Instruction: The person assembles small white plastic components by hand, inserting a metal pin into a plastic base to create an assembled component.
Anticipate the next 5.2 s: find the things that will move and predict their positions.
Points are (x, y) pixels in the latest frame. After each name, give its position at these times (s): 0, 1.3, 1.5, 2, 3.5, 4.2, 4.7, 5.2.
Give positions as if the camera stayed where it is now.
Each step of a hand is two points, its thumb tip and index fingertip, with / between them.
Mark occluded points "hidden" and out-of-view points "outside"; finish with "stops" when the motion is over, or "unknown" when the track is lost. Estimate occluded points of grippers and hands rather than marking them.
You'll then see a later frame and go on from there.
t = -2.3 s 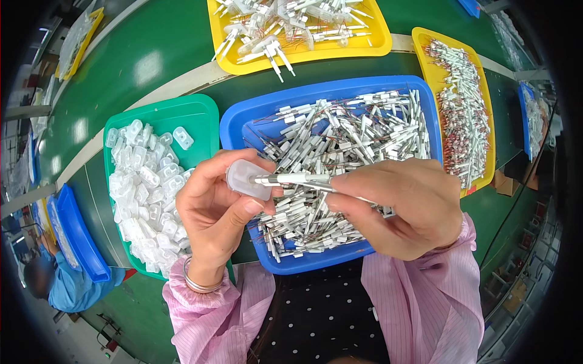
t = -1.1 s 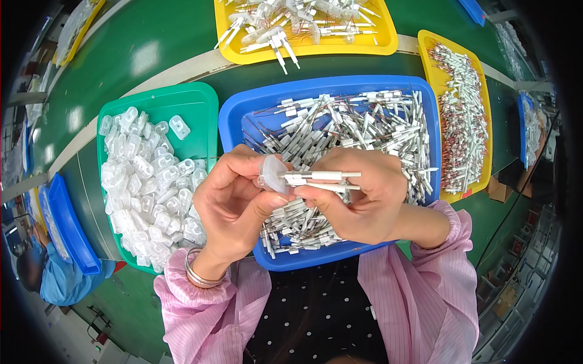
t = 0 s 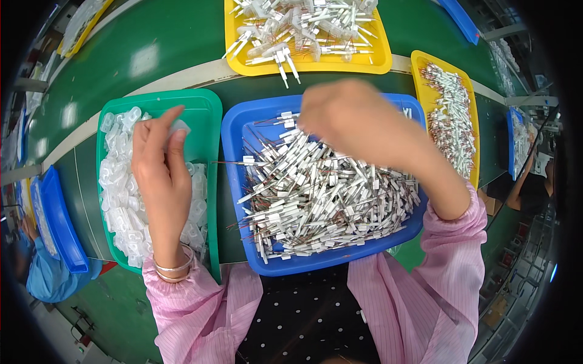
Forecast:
translucent plastic base: (179, 129) (256, 158) (255, 157) (259, 156) (277, 172) (284, 172) (244, 158) (259, 161)
white ceramic pin with wires: hidden (303, 171) (304, 176) (304, 173) (297, 174) (295, 176) (259, 156) (278, 159)
left hand: (176, 132)/(175, 119) (236, 174)/(254, 126) (233, 173)/(251, 125) (247, 180)/(253, 129) (271, 194)/(275, 161) (277, 194)/(276, 163) (234, 179)/(230, 144) (249, 179)/(244, 146)
right hand: (323, 125)/(315, 122) (331, 175)/(325, 161) (333, 182)/(324, 170) (333, 186)/(325, 174) (311, 179)/(310, 175) (314, 180)/(309, 177) (405, 95)/(402, 86) (436, 88)/(430, 77)

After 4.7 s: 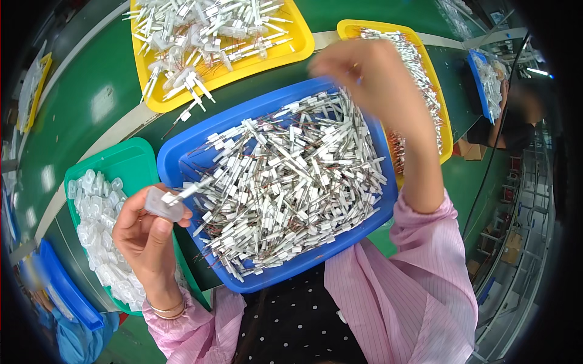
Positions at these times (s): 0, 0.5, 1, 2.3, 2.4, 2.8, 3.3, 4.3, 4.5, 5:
translucent plastic base: (164, 205) (178, 203) (182, 199) (198, 218) (198, 215) (187, 216) (192, 226) (188, 238) (192, 239) (194, 216)
white ceramic pin with wires: (189, 192) (207, 190) (207, 186) (233, 225) (230, 215) (220, 210) (221, 229) (223, 264) (231, 261) (225, 216)
white pin with red wire: hidden hidden (379, 44) (228, 202) (229, 202) (215, 236) (219, 242) (223, 225) (209, 232) (211, 209)
left hand: (170, 223)/(160, 188) (182, 219)/(172, 186) (184, 214)/(174, 181) (200, 235)/(188, 189) (203, 231)/(185, 189) (200, 231)/(170, 195) (195, 241)/(178, 196) (172, 252)/(189, 199) (182, 254)/(190, 201) (208, 231)/(183, 196)
right hand: (338, 74)/(333, 66) (382, 55)/(373, 45) (384, 46)/(383, 43) (263, 198)/(248, 188) (267, 202)/(251, 193) (252, 233)/(234, 227) (259, 233)/(237, 232) (265, 226)/(242, 225) (251, 229)/(229, 229) (238, 203)/(229, 199)

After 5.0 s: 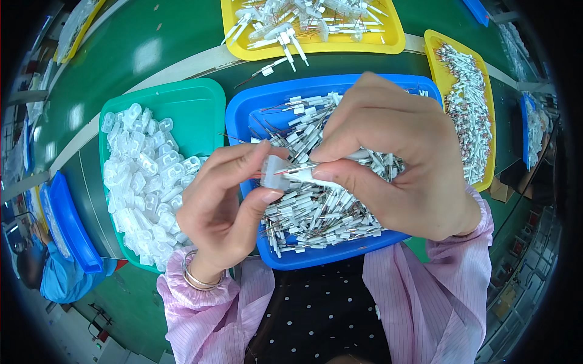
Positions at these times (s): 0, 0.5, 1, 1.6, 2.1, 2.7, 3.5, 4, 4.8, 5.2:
translucent plastic base: (275, 173) (278, 179) (267, 108) hidden hidden hidden hidden hidden hidden hidden
white ceramic pin with wires: (312, 179) (296, 182) (284, 110) hidden hidden hidden hidden hidden hidden hidden
white pin with red wire: (305, 167) (292, 175) hidden hidden hidden hidden hidden hidden hidden hidden
white ceramic pin with wires: (268, 69) (268, 69) (268, 69) (268, 69) (257, 66) (233, 60) (342, 165) (316, 168) (319, 155) (303, 177)
translucent plastic base: hidden hidden hidden hidden (169, 108) (178, 130) (247, 154) (254, 149) (268, 173) (282, 182)
left hand: (283, 192)/(272, 147) (281, 190)/(272, 153) (256, 154)/(230, 105) (167, 134)/(163, 120) (170, 114)/(163, 104) (170, 132)/(177, 109) (216, 174)/(270, 121) (253, 177)/(264, 127) (279, 191)/(276, 137) (291, 200)/(286, 160)
right hand: (334, 168)/(333, 161) (309, 173)/(318, 173) (308, 83)/(313, 78) (285, 1)/outside (265, 61)/(266, 64) (245, 77)/(257, 60) (347, 168)/(344, 147) (347, 171)/(340, 159) (344, 158)/(337, 145) (322, 173)/(322, 170)

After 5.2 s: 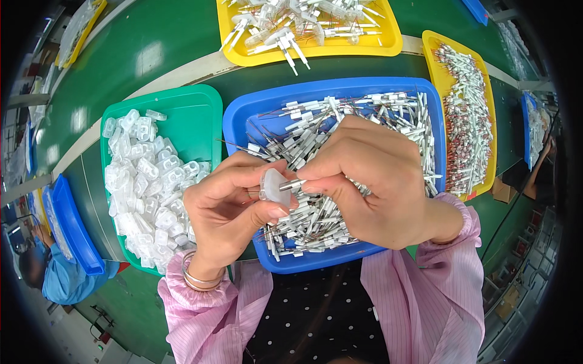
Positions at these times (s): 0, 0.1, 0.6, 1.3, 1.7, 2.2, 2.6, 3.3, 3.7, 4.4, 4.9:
white ceramic pin with wires: (295, 184) (293, 182) (269, 169) (264, 147) (269, 147) (285, 158) (299, 162) (313, 169) (331, 173) hidden hidden
translucent plastic base: (275, 188) (279, 187) (243, 178) (238, 161) (247, 160) (253, 168) (253, 169) (267, 180) (275, 183) hidden hidden
white pin with red wire: hidden hidden hidden hidden (468, 77) (350, 180) (330, 195) (325, 180) (327, 185) hidden hidden
left hand: (285, 206)/(279, 167) (288, 206)/(283, 169) (252, 187)/(243, 157) (247, 173)/(239, 145) (246, 173)/(242, 129) (247, 186)/(249, 123) (255, 192)/(245, 128) (272, 204)/(265, 171) (286, 204)/(268, 173) (142, 137)/(136, 111) (144, 128)/(141, 119)
right hand: (315, 179)/(313, 176) (315, 178)/(313, 175) (384, 104)/(386, 92) (462, 76)/(459, 66) (461, 80)/(455, 75) (354, 188)/(349, 171) (350, 199)/(346, 186) (312, 193)/(314, 175) (308, 193)/(308, 181) outside (324, 14)/(323, 5)

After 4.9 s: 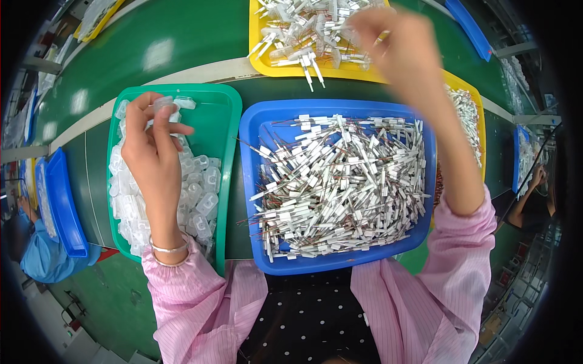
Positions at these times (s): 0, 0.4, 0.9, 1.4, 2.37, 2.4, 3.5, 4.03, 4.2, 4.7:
translucent plastic base: (164, 106) (206, 126) (256, 165) (268, 174) (272, 173) (272, 172) (287, 181) (246, 160) (254, 157) (264, 154)
white ceramic pin with wires: (265, 152) (269, 146) (344, 163) (344, 174) (337, 179) (335, 183) (307, 180) (282, 160) (293, 157) (295, 158)
left hand: (167, 111)/(165, 102) (198, 130)/(199, 99) (263, 179)/(248, 128) (265, 191)/(268, 137) (281, 195)/(277, 146) (281, 195)/(276, 145) (296, 207)/(287, 169) (255, 175)/(240, 143) (260, 172)/(245, 136) (260, 169)/(266, 129)
right hand: (351, 40)/(350, 32) (276, 151)/(285, 149) (349, 174)/(353, 156) (357, 182)/(359, 166) (351, 190)/(352, 176) (351, 189)/(352, 175) (319, 188)/(322, 177) (434, 95)/(436, 96) (456, 108)/(456, 103) (448, 108)/(452, 104)

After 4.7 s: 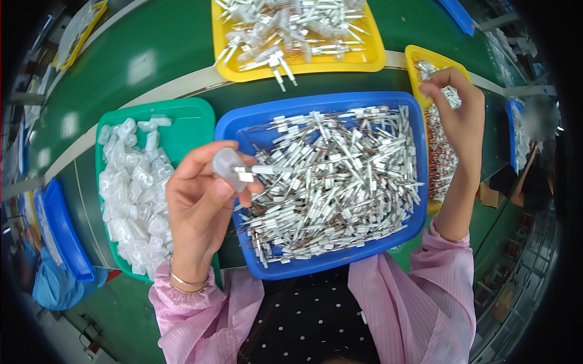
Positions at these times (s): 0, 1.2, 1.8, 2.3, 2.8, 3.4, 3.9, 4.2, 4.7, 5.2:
translucent plastic base: (230, 169) (246, 182) (252, 188) (272, 99) hidden hidden hidden hidden hidden hidden
white ceramic pin with wires: (260, 170) (284, 188) (297, 176) (307, 79) hidden hidden hidden hidden hidden hidden
white pin with red wire: hidden (304, 202) (307, 186) (325, 89) hidden hidden hidden hidden hidden hidden
translucent plastic base: hidden hidden hidden hidden hidden (170, 154) (189, 149) (220, 166) (232, 175) (245, 183)
white ceramic pin with wires: hidden hidden hidden hidden hidden hidden (262, 155) (301, 158) (287, 172) (287, 179)
left hand: (227, 186)/(230, 143) (249, 202)/(248, 150) (270, 213)/(257, 178) (194, 144)/(182, 120) (165, 139)/(163, 130) (176, 145)/(161, 141) (180, 157)/(186, 118) (209, 174)/(217, 127) (226, 192)/(229, 140) (247, 200)/(250, 160)
right hand: (428, 89)/(431, 84) (307, 202)/(298, 188) (288, 197)/(289, 185) (306, 92)/(305, 81) outside (265, 156)/(264, 152) (259, 152)/(262, 146) (307, 158)/(298, 145) (310, 177)/(302, 163) (316, 185)/(304, 172)

